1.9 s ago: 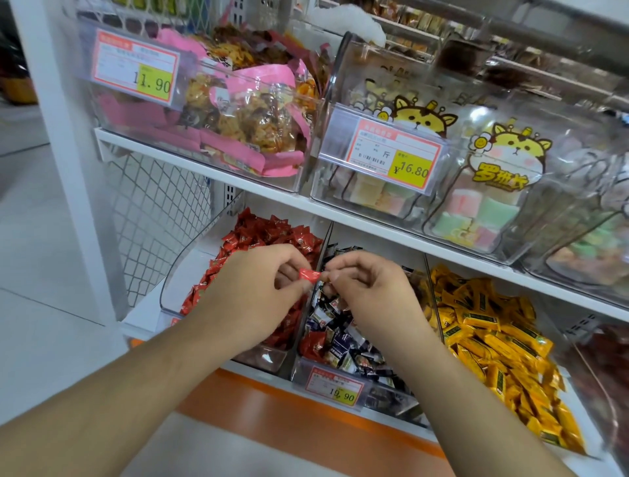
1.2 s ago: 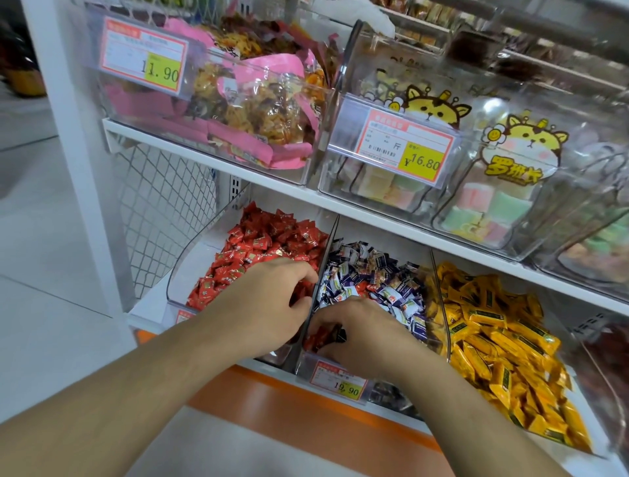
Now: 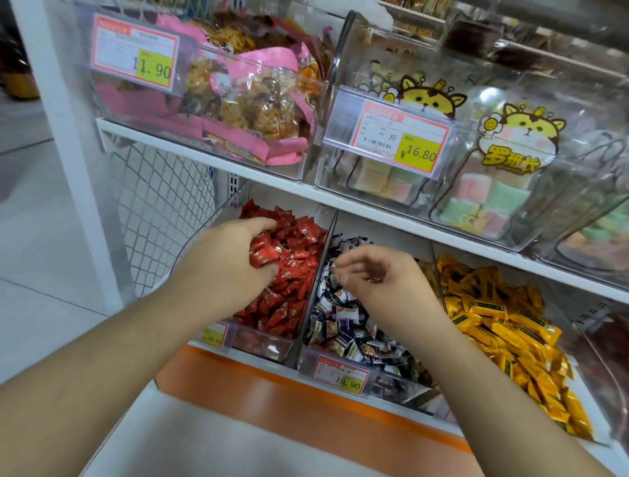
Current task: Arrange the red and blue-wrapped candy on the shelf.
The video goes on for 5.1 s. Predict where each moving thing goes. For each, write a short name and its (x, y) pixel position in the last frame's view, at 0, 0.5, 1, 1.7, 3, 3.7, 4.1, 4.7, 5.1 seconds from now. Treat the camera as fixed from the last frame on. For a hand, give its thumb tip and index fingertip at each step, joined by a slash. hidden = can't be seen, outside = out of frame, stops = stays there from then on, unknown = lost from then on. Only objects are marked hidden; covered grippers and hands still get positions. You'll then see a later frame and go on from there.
left hand: (277, 260)/(280, 219) (318, 292)/(329, 271) (340, 284)/(344, 270) (329, 300)/(339, 255) (318, 274)/(328, 233) (329, 291)/(337, 245) (327, 291)/(335, 249) (340, 287)/(339, 248) (296, 266)/(302, 240)
right hand: (346, 277)/(336, 267) (327, 343)/(324, 350) (350, 271)/(343, 277) (365, 284)/(355, 263) (375, 283)/(370, 276) (389, 287)/(383, 284) (372, 297)/(361, 286) (378, 267)/(375, 267) (389, 260)/(380, 254)

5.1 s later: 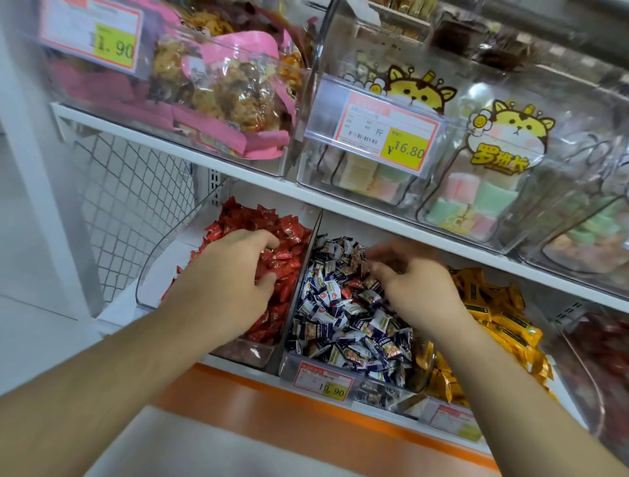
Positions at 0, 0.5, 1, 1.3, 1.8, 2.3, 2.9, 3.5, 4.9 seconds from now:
red-wrapped candy: (355, 283) (355, 283) (353, 277) (352, 273) (276, 254) hidden hidden hidden hidden
left hand: (277, 268)/(284, 240) (314, 294)/(323, 257) (313, 295)/(324, 263) (311, 290)/(321, 261) (281, 262)/(288, 233) (314, 301)/(319, 251) (310, 301)/(317, 252) (311, 301)/(317, 252) (310, 289)/(323, 252)
right hand: (374, 261)/(365, 255) (363, 285)/(355, 268) (360, 290)/(357, 290) (359, 271)/(360, 272) (364, 262)/(356, 256) (362, 308)/(363, 301) (355, 290)/(349, 279) (368, 296)/(358, 294) (367, 299)/(358, 289)

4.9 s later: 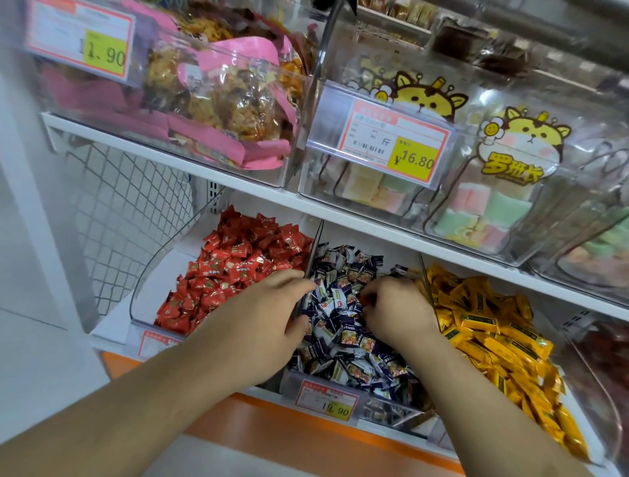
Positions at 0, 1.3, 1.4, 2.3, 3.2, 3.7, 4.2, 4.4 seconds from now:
left hand: (312, 304)/(326, 264) (380, 361)/(389, 318) (383, 371)/(382, 326) (359, 365)/(350, 319) (352, 313)/(356, 276) (282, 275)/(287, 235) (416, 342)/(422, 289) (412, 342)/(415, 302)
right hand: (371, 311)/(361, 300) (374, 331)/(361, 310) (377, 333)/(368, 318) (365, 316)/(361, 313) (378, 292)/(375, 296) (428, 308)/(420, 292) (435, 330)/(432, 301) (435, 328)/(432, 304)

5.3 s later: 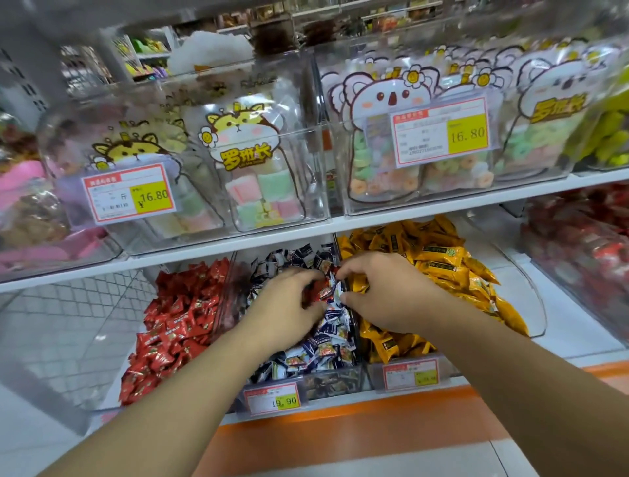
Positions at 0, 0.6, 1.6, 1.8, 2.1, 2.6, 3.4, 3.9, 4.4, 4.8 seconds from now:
red-wrapped candy: (321, 291) hidden (315, 293) (310, 290) (304, 290) (248, 296) hidden hidden hidden hidden
left hand: (326, 300)/(326, 269) (346, 325)/(345, 291) (319, 301)/(323, 276) (315, 296)/(317, 279) (301, 287)/(304, 267) (234, 300)/(227, 281) (322, 284)/(322, 263) (291, 275)/(297, 265) (316, 292)/(330, 265) (315, 297)/(318, 286)
right hand: (339, 290)/(335, 270) (337, 287)/(333, 272) (340, 289)/(334, 271) (340, 289)/(334, 270) (339, 289)/(331, 271) (342, 290)/(333, 279) (338, 304)/(329, 263) stops

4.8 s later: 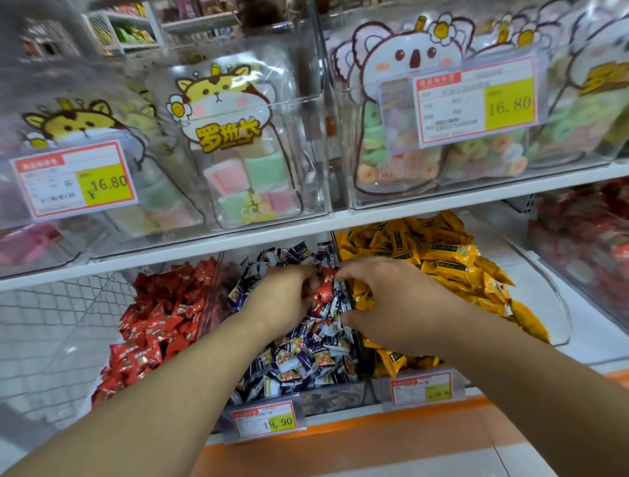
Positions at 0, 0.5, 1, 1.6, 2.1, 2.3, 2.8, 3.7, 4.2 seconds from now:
red-wrapped candy: (322, 290) (286, 292) hidden hidden hidden hidden hidden hidden hidden
red-wrapped candy: (328, 274) (328, 274) (328, 274) (328, 274) (323, 289) (289, 284) hidden hidden hidden
left hand: (311, 300)/(314, 289) (278, 291)/(272, 287) (183, 309)/(176, 286) (326, 287)/(321, 256) (317, 286)/(312, 282) (281, 279)/(273, 276) (223, 324)/(220, 281) (237, 343)/(229, 297) (239, 345)/(231, 305)
right hand: (340, 309)/(332, 268) (339, 309)/(328, 265) (338, 307)/(325, 275) (339, 301)/(328, 269) (341, 303)/(330, 272) (338, 304)/(329, 271) (323, 295)/(317, 268) (312, 286)/(320, 293) (313, 287)/(317, 294)

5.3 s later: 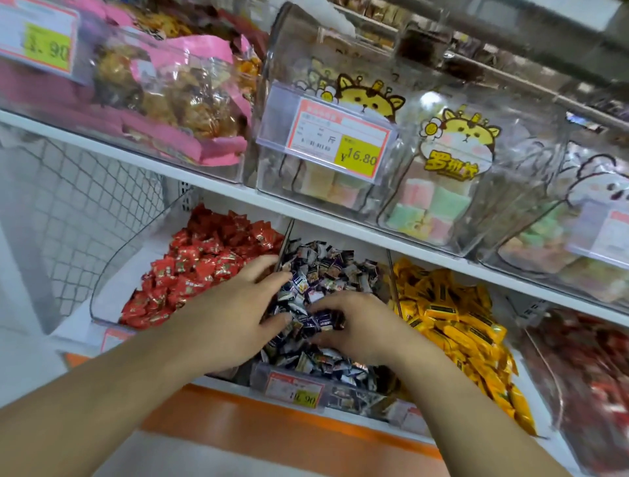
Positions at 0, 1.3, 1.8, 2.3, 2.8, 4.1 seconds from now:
red-wrapped candy: hidden hidden (326, 301) (281, 265) hidden hidden
red-wrapped candy: hidden hidden (337, 324) (335, 323) (332, 322) (229, 250)
left hand: (295, 312)/(296, 261) (290, 318)/(292, 281) (293, 315)/(295, 280) (285, 272)/(290, 258) (290, 307)/(302, 268) (248, 256)/(248, 235)
right hand: (309, 336)/(307, 302) (326, 306)/(307, 292) (345, 298)/(335, 300) (324, 271)/(318, 263) (351, 320)/(331, 313) (332, 279)/(323, 280)

